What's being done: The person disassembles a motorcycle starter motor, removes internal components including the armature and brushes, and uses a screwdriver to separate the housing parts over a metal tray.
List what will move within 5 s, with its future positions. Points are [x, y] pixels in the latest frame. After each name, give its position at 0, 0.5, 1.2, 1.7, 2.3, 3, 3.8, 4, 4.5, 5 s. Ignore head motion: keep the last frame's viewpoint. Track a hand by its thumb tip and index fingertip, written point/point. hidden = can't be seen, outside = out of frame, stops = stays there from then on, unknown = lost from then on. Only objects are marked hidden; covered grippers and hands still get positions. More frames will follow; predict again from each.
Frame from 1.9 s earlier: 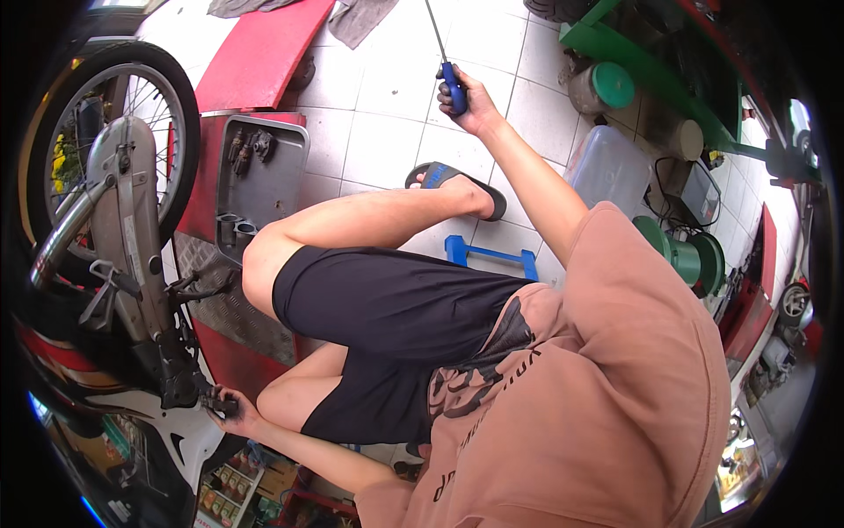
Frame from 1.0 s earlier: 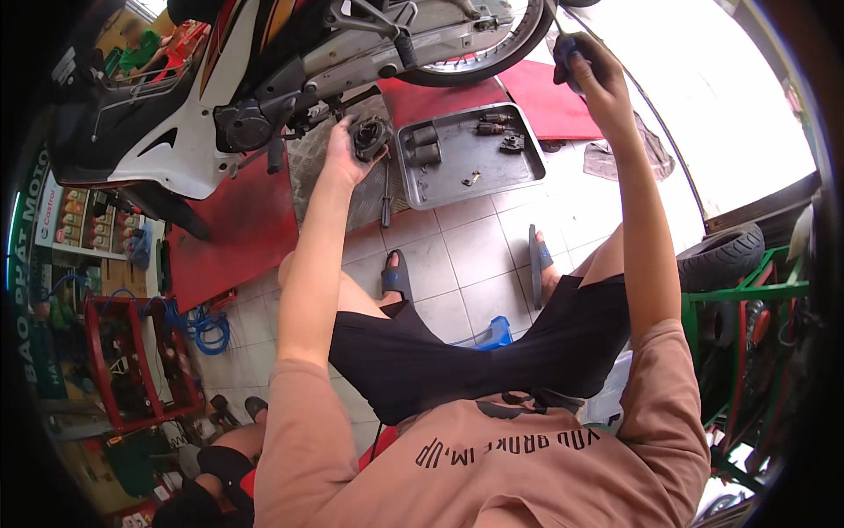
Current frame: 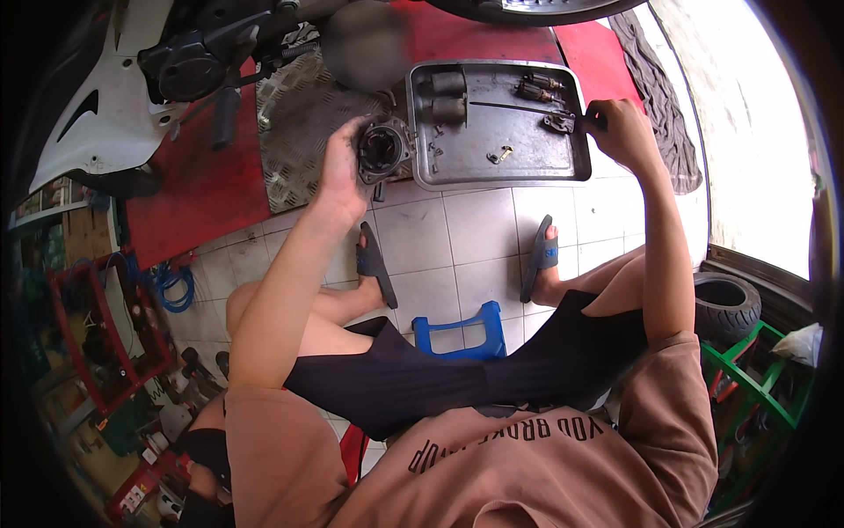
blue-handled screwdriver: [543, 112] [551, 127] [562, 142] [554, 145] [535, 150] [533, 155] [533, 157] [534, 161] [533, 160] [563, 123]
starter motor end cap with brushes: [382, 147] [402, 166] [413, 159] [414, 158] [392, 141] [408, 120] [404, 122] [401, 131] [391, 168] [400, 154]
left hand: [359, 117]/[385, 117] [387, 133]/[410, 140] [420, 153]/[421, 152] [414, 149]/[421, 146] [395, 129]/[397, 126] [398, 137]/[410, 90] [415, 123]/[412, 102] [393, 119]/[402, 107] [353, 153]/[403, 162] [365, 126]/[411, 135]
right hand: [588, 126]/[590, 116] [596, 136]/[601, 131] [598, 148]/[603, 142] [590, 150]/[595, 142] [569, 155]/[581, 147] [567, 160]/[578, 154] [569, 163]/[570, 156] [569, 166]/[568, 163] [572, 166]/[568, 162] [600, 140]/[598, 133]

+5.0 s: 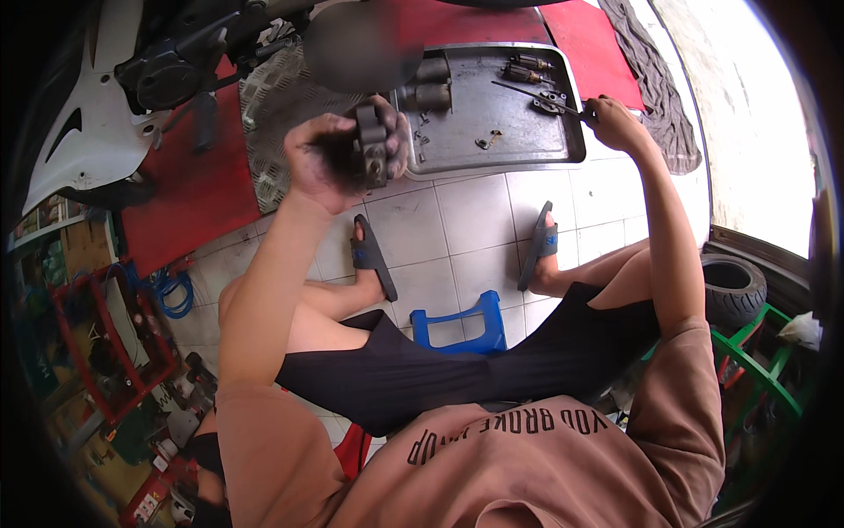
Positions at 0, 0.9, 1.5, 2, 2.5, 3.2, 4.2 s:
blue-handled screwdriver: [554, 103] [551, 133] stops
starter motor end cap with brushes: [372, 143] [445, 137] [535, 77] [687, 65] [693, 62] [699, 58] [570, 107]
motor armature: [524, 75] [524, 75] [524, 75] [524, 75] [524, 75] [508, 67] [526, 151]
left hand: [333, 117]/[382, 122] [433, 108]/[445, 115] [463, 62]/[445, 46] [526, 97]/[522, 88] [504, 85]/[499, 64] [504, 77]/[494, 64] [524, 179]/[515, 160]
right hand: [593, 119]/[591, 112] [492, 107]/[469, 130] [562, 42]/[512, 50] [709, 74]/[699, 52] [715, 76]/[714, 62] [723, 71]/[700, 30] [607, 80]/[557, 66]

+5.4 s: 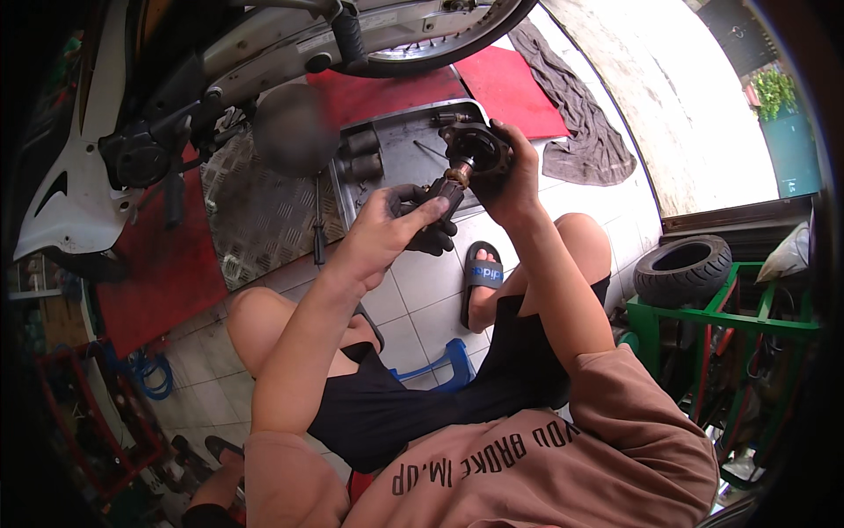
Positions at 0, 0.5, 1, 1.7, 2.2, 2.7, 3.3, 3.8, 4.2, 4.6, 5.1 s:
starter motor end cap with brushes: [476, 150] [465, 156] [456, 161] [456, 179] [458, 178] [447, 181] [506, 152] [541, 145] [555, 146] [539, 146] [497, 151]
motor armature: [447, 193] [440, 193] [438, 191] [439, 182] [442, 176] [432, 181] [496, 135] [538, 123] [552, 124] [534, 127] [488, 152]
flanged cylindrical motor housing: [365, 168] [365, 168] [365, 168] [365, 168] [365, 168] [365, 168] [365, 168] [365, 168] [362, 167] [362, 156] [397, 183]
left hand: [447, 201]/[442, 198] [442, 197]/[436, 200] [444, 204]/[436, 201] [434, 199]/[419, 165] [426, 205]/[421, 138] [406, 210]/[416, 164] [345, 179]/[335, 162] [368, 190]/[361, 169] [360, 182]/[354, 153] [360, 171]/[350, 145] [368, 168]/[399, 160]
right hand: [498, 122]/[464, 124] [478, 131]/[454, 137] [463, 138]/[444, 147] [469, 147]/[443, 152] [473, 151]/[449, 154] [466, 154]/[442, 160] [522, 132]/[499, 125] [564, 132]/[541, 120] [579, 133]/[559, 124] [564, 131]/[537, 119] [521, 128]/[493, 122]

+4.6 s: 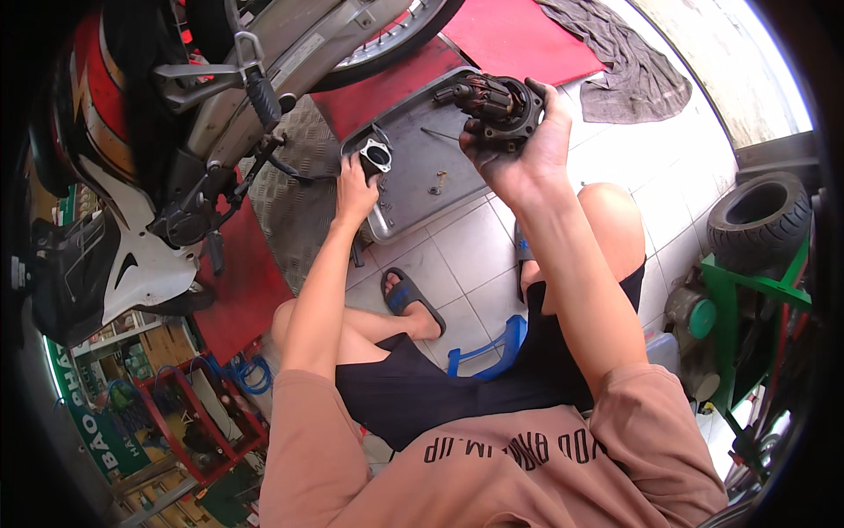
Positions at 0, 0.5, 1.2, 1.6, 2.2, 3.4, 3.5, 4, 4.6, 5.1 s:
starter motor end cap with brushes: [506, 114] [456, 137] [438, 151] [443, 145] [432, 156] [407, 153] [409, 152] [421, 149] [458, 113] [432, 141]
motor armature: [484, 98] [442, 144] [422, 163] [426, 157] [419, 167] [398, 182] [400, 181] [400, 178] [383, 189] [393, 186]
flanged cylindrical motor housing: [373, 160] [369, 200] [378, 222] [373, 223] [369, 227] [386, 214] [385, 214] [376, 209] [365, 222] [372, 220]
left hand: [376, 174]/[360, 152] [335, 197]/[370, 174] [359, 244]/[362, 185] [341, 228]/[368, 182] [342, 225]/[363, 189] [365, 209]/[378, 193] [364, 209]/[376, 188] [381, 211]/[372, 201] [367, 221]/[359, 211] [364, 223]/[368, 209]
right hand: [534, 84]/[492, 83] [474, 102]/[441, 107] [449, 118]/[418, 123] [455, 114]/[421, 120] [444, 121]/[411, 129] [407, 152]/[400, 142] [413, 145]/[405, 140] [421, 141]/[412, 136] [477, 83]/[438, 82] [449, 111]/[410, 116]

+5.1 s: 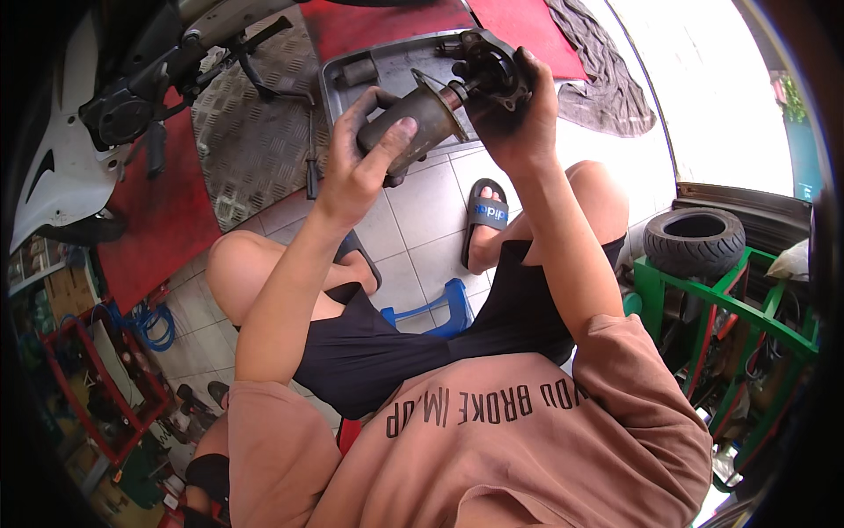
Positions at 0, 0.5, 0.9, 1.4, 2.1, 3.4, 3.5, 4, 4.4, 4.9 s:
starter motor end cap with brushes: [494, 73] [498, 73] [513, 146] [489, 135] [492, 115] [467, 128] [467, 128] [435, 109] [430, 119] [425, 124]
motor armature: [452, 96] [386, 114] [399, 165] [408, 150] [447, 125] hidden hidden hidden hidden hidden
flanged cylindrical motor housing: [409, 127] [361, 136] [368, 168] [372, 158] [399, 149] [415, 150] [415, 150] [375, 131] [376, 137] [379, 142]
left hand: [408, 125]/[402, 115] [307, 130]/[363, 94] [305, 174]/[376, 108] [329, 157]/[377, 101] [397, 144]/[391, 131] [427, 158]/[408, 141] [426, 157]/[408, 140] [363, 116]/[370, 112] [368, 122]/[372, 116] [374, 128]/[379, 125]
right hand: [526, 54]/[481, 42] [544, 68]/[475, 37] [486, 188]/[477, 106] [454, 142]/[448, 105] [514, 67]/[467, 72] [467, 88]/[446, 94] [467, 87]/[445, 93] [450, 127]/[432, 79] [439, 141]/[426, 87] [437, 155]/[423, 90]

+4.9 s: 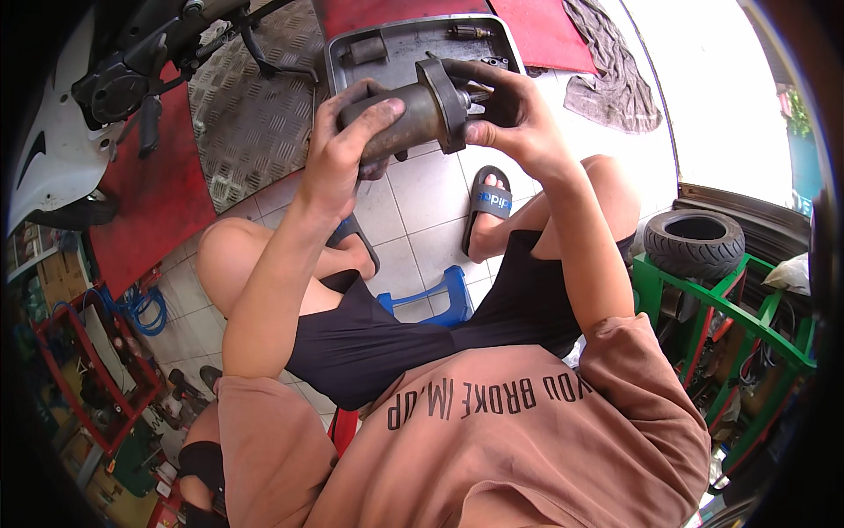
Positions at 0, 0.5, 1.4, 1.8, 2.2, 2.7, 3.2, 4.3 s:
blue-handled screwdriver: [462, 72] [462, 72] [462, 72] [469, 91] [473, 89] [425, 81] [396, 102] [404, 114]
starter motor end cap with brushes: [444, 104] [446, 101] [340, 61] [296, 64] [247, 71] [247, 64] [247, 75] [252, 68]
flanged cylindrical motor housing: [394, 120] [392, 120] [308, 92] [272, 70] [275, 109] [269, 104] [271, 101] [275, 93]
left hand: [390, 105]/[394, 102] [400, 112]/[395, 106] [299, 83]/[307, 84] [260, 76]/[276, 55] [282, 88]/[281, 63] [211, 74]/[266, 51] [221, 78]/[267, 70] [230, 76]/[273, 65]
right hand: [458, 138]/[443, 69] [460, 137]/[445, 65] [520, 56]/[516, 53] [499, 96]/[508, 82] [521, 112]/[519, 105] [493, 93]/[505, 94] [451, 118]/[463, 114] [453, 131]/[469, 130]

